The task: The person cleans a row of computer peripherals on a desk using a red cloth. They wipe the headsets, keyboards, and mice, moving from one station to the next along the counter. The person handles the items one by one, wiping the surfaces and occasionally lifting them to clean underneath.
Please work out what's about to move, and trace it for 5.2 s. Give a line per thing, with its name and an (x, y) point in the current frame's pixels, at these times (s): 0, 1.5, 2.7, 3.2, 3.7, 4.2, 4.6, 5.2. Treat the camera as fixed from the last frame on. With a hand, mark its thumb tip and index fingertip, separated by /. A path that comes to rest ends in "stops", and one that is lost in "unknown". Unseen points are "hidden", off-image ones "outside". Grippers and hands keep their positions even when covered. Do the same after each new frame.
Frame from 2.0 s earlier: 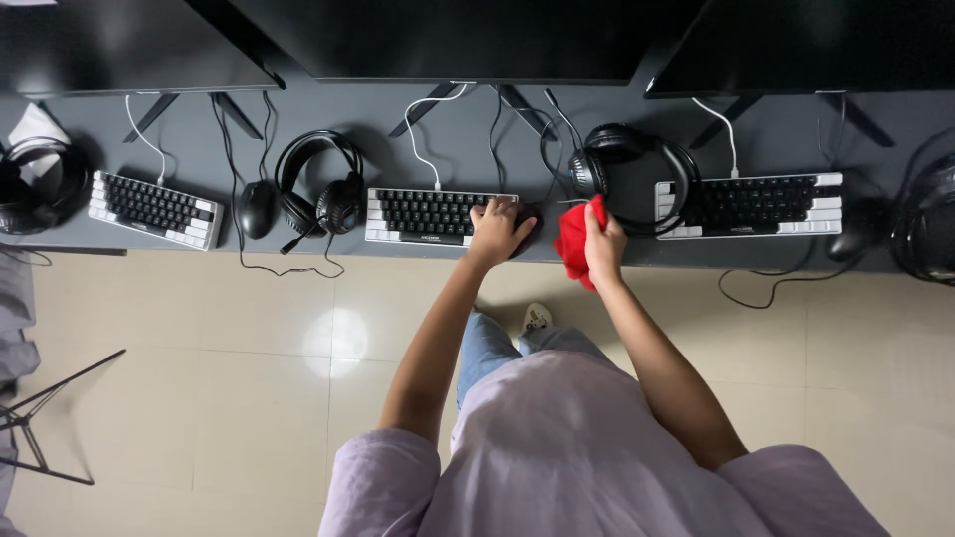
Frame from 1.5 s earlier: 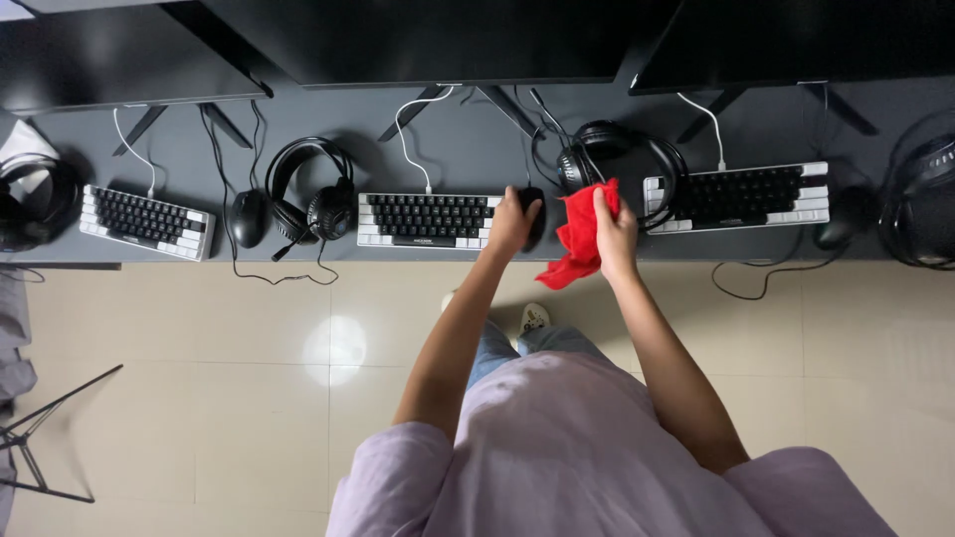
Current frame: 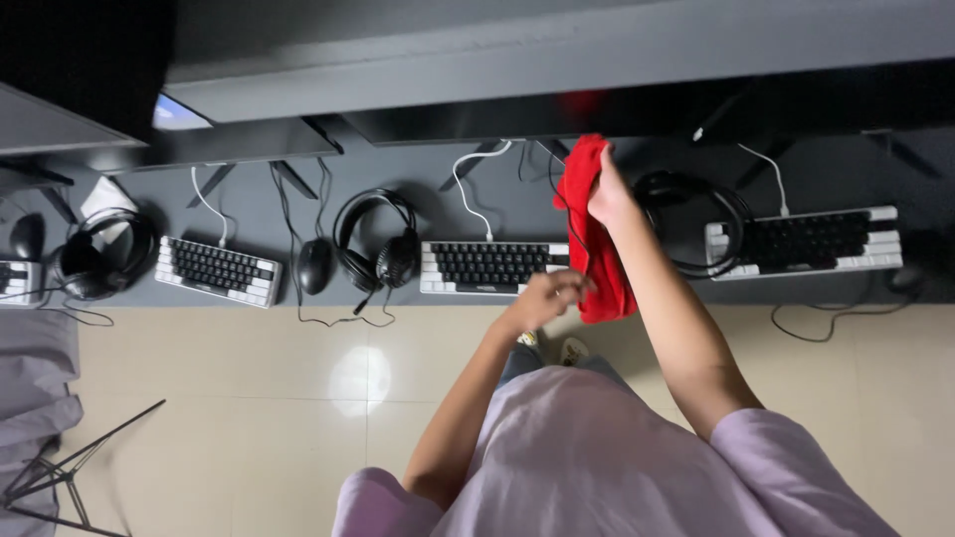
red cloth: (591, 239) (593, 241) (608, 294) (600, 292) (580, 296) (566, 275) (568, 272) (579, 280)
black headset with microphone: (686, 224) (686, 224) (686, 224) (686, 224) (686, 224) (686, 224) (623, 207) (651, 224)
left hand: (569, 289)/(584, 286) (557, 188)/(562, 183) (583, 238)/(600, 245) (499, 179)/(511, 178) (562, 255)/(573, 262) (509, 242)/(519, 231) (555, 258)/(558, 258) (517, 217)/(525, 206)
right hand: (612, 143)/(577, 147) (582, 181)/(579, 177) (607, 280)/(606, 264) (599, 290)/(597, 277) (578, 291)/(581, 272) (576, 270)/(574, 249) (576, 276)/(569, 250) (586, 267)/(585, 249)

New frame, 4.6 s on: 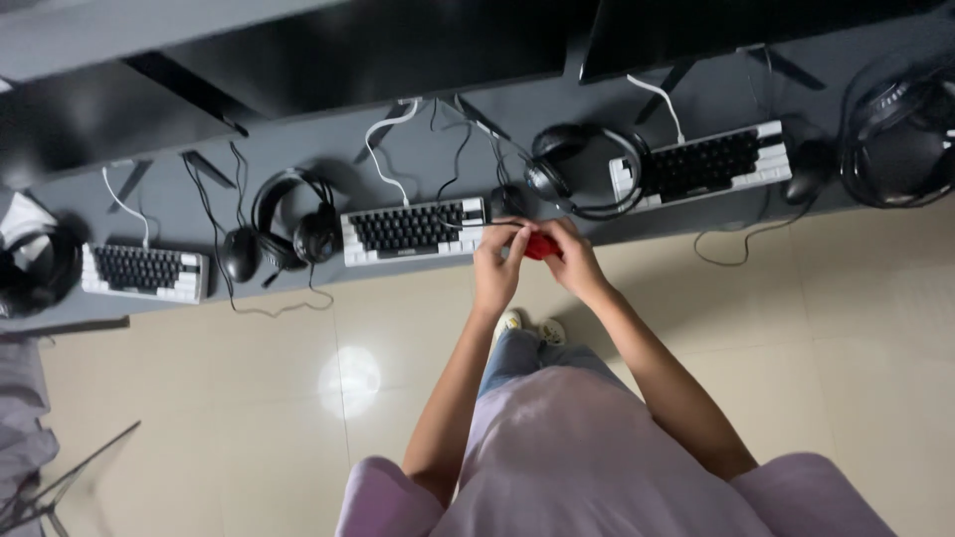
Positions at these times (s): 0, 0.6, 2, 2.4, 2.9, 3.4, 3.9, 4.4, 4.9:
red cloth: (540, 246) (552, 253) (603, 246) (597, 251) (608, 254) (626, 240) (608, 254) (673, 265) (615, 206)
black headset with microphone: (585, 170) (615, 184) (635, 190) (636, 184) (623, 180) (604, 130) (578, 143) (566, 149) (592, 130)
left hand: (524, 233)/(527, 233) (480, 197)/(487, 185) (512, 233)/(514, 255) (623, 192)/(596, 197) (625, 190)/(609, 184) (617, 170)/(619, 145) (596, 145)/(589, 126) (557, 157)/(570, 144) (590, 175)/(624, 167)
right hand: (548, 249)/(538, 224) (557, 239)/(553, 221) (616, 252)/(608, 233) (608, 255)/(597, 244) (620, 256)/(622, 237) (660, 225)/(628, 226) (613, 231)/(619, 214) (747, 251)/(724, 233) (616, 210)/(627, 170)

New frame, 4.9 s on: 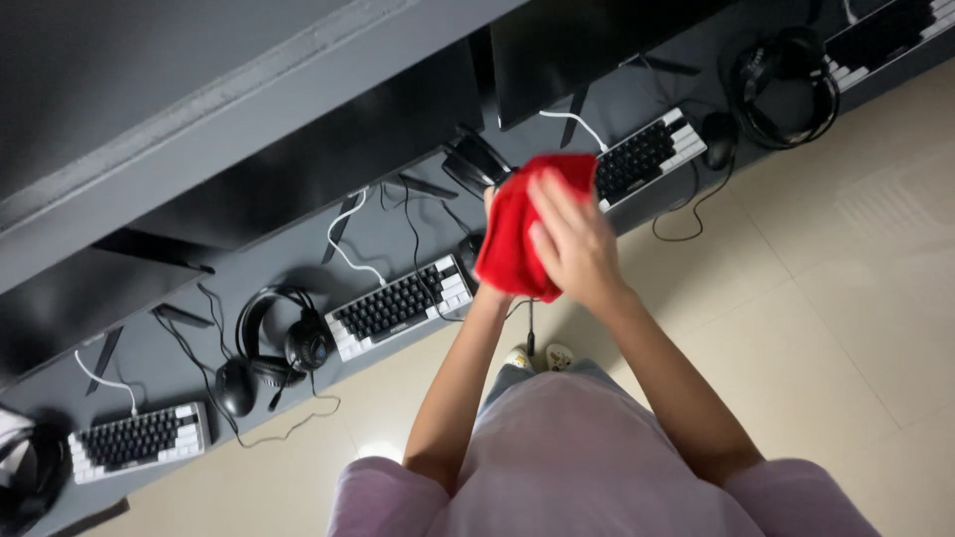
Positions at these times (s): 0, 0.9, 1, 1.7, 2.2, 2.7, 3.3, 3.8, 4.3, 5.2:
red cloth: (530, 224) (556, 245) (568, 245) (577, 234) (576, 226) (544, 267) (548, 290) (525, 290) (545, 327) (530, 278)
black headset with microphone: (480, 167) (531, 280) (538, 287) (523, 223) (501, 220) (485, 206) (521, 246) (524, 221) (576, 261) (531, 221)
left hand: (505, 202)/(533, 186) (560, 280)/(558, 260) (562, 293)/(558, 271) (468, 236)/(497, 229) (552, 271)/(532, 229) (492, 239)/(502, 219) (507, 251)/(508, 242) (495, 237)/(499, 237) (562, 306)/(532, 280) (465, 213)/(498, 208)
right hand: (531, 227)/(529, 190) (558, 191)/(542, 172) (564, 181)/(551, 175) (578, 226)/(540, 223) (571, 221)/(555, 221) (521, 296)/(516, 248) (535, 265)/(527, 254) (557, 271)/(525, 265) (532, 265)/(506, 260) (528, 265)/(527, 252)

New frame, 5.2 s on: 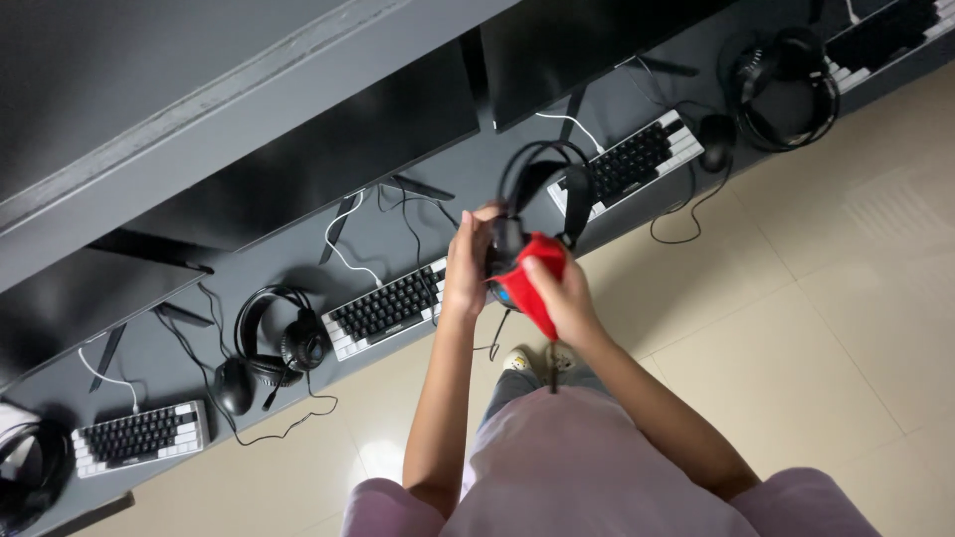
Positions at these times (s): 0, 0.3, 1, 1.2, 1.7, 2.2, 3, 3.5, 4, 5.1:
red cloth: (534, 279) (568, 280) (524, 271) (528, 261) (550, 276) (551, 261) (564, 223) (539, 227) (535, 212) (568, 247)
black headset with microphone: (534, 221) (528, 244) (515, 190) (550, 187) (562, 200) (552, 192) (559, 223) (532, 245) stops
left hand: (467, 214)/(501, 208) (480, 245)/(522, 251) (465, 229)/(470, 218) (503, 232)/(493, 213) (518, 223)/(500, 204) (504, 212)/(494, 198) (540, 261)/(519, 219) (529, 267)/(508, 239) (547, 278)/(521, 235) (546, 263)/(533, 232)
right hand: (532, 265)/(531, 252) (590, 227)/(553, 233) (560, 272)/(513, 261) (507, 260)/(504, 215) (521, 265)/(518, 237) (564, 247)/(550, 233) (559, 233)/(542, 204) (532, 239)/(513, 212) (535, 225)/(521, 204) (565, 230)/(550, 224)

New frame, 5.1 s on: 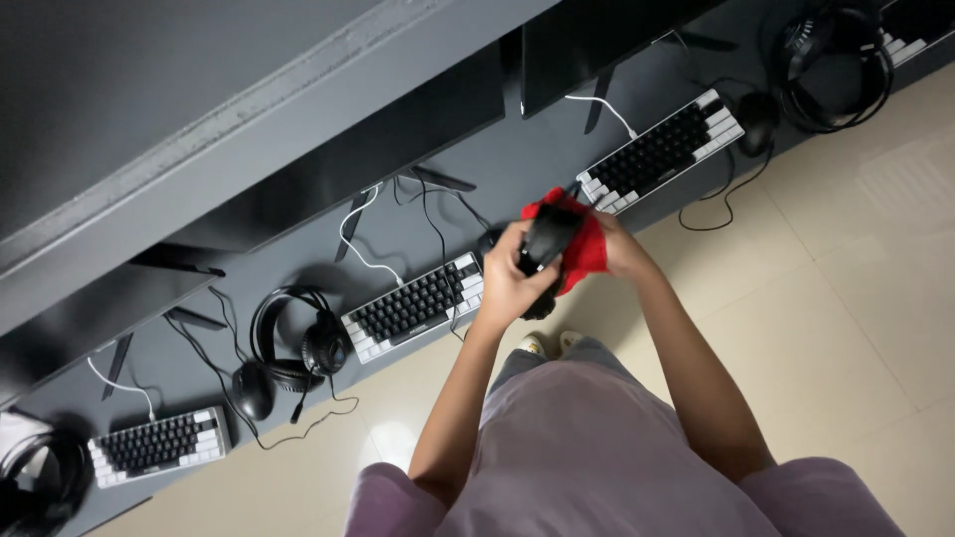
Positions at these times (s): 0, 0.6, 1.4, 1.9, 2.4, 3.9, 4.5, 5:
red cloth: (577, 240) (631, 256) (582, 268) (568, 266) (555, 286) (563, 254) (567, 189) (517, 216)
black headset with microphone: (548, 249) (539, 198) (546, 188) (404, 198) stops
left hand: (557, 260)/(543, 228) (511, 165)/(519, 155) (559, 136)/(563, 137) (545, 240)/(558, 238) (545, 248)/(547, 241) (489, 206)/(491, 205) (515, 254)/(465, 208) (513, 249)/(462, 194)
right hand: (575, 223)/(559, 217) (660, 230)/(633, 209) (578, 253)/(568, 251) (584, 238)/(573, 236) (567, 262)/(556, 258) (594, 248)/(580, 230) (566, 188)/(557, 177) (498, 252)/(494, 236)

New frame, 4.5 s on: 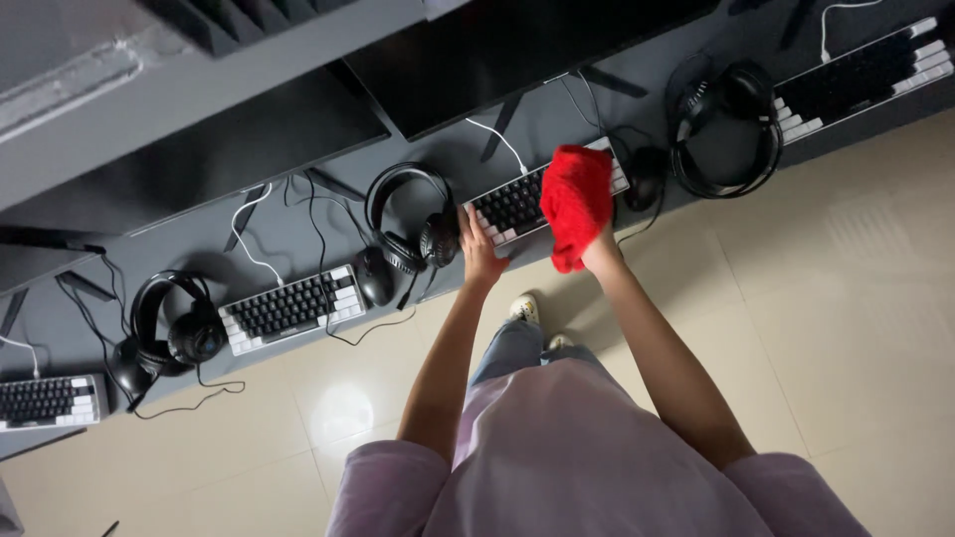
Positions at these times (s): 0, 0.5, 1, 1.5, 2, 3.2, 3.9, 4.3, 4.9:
red cloth: (576, 203) (518, 221) (522, 217) (572, 203) (561, 203) (559, 221) (536, 209) (501, 203) (499, 220)
black and white keyboard: (540, 195) (540, 195) (540, 195) (540, 195) (540, 195) (483, 216) (468, 180) (432, 201) (393, 214)
left hand: (511, 258)/(468, 203) (507, 256)/(463, 191) (513, 249)/(462, 175) (489, 262)/(448, 184) (476, 275)/(444, 199) (532, 246)/(520, 176) (513, 250)/(481, 169) (512, 259)/(466, 188) (491, 271)/(472, 215)
right hand: (575, 202)/(568, 188) (492, 254)/(492, 238) (487, 233)/(475, 202) (562, 195)/(567, 189) (526, 206)/(544, 198) (575, 195)/(577, 183) (543, 224)/(534, 202) (498, 190)/(487, 185) (472, 233)/(479, 215)

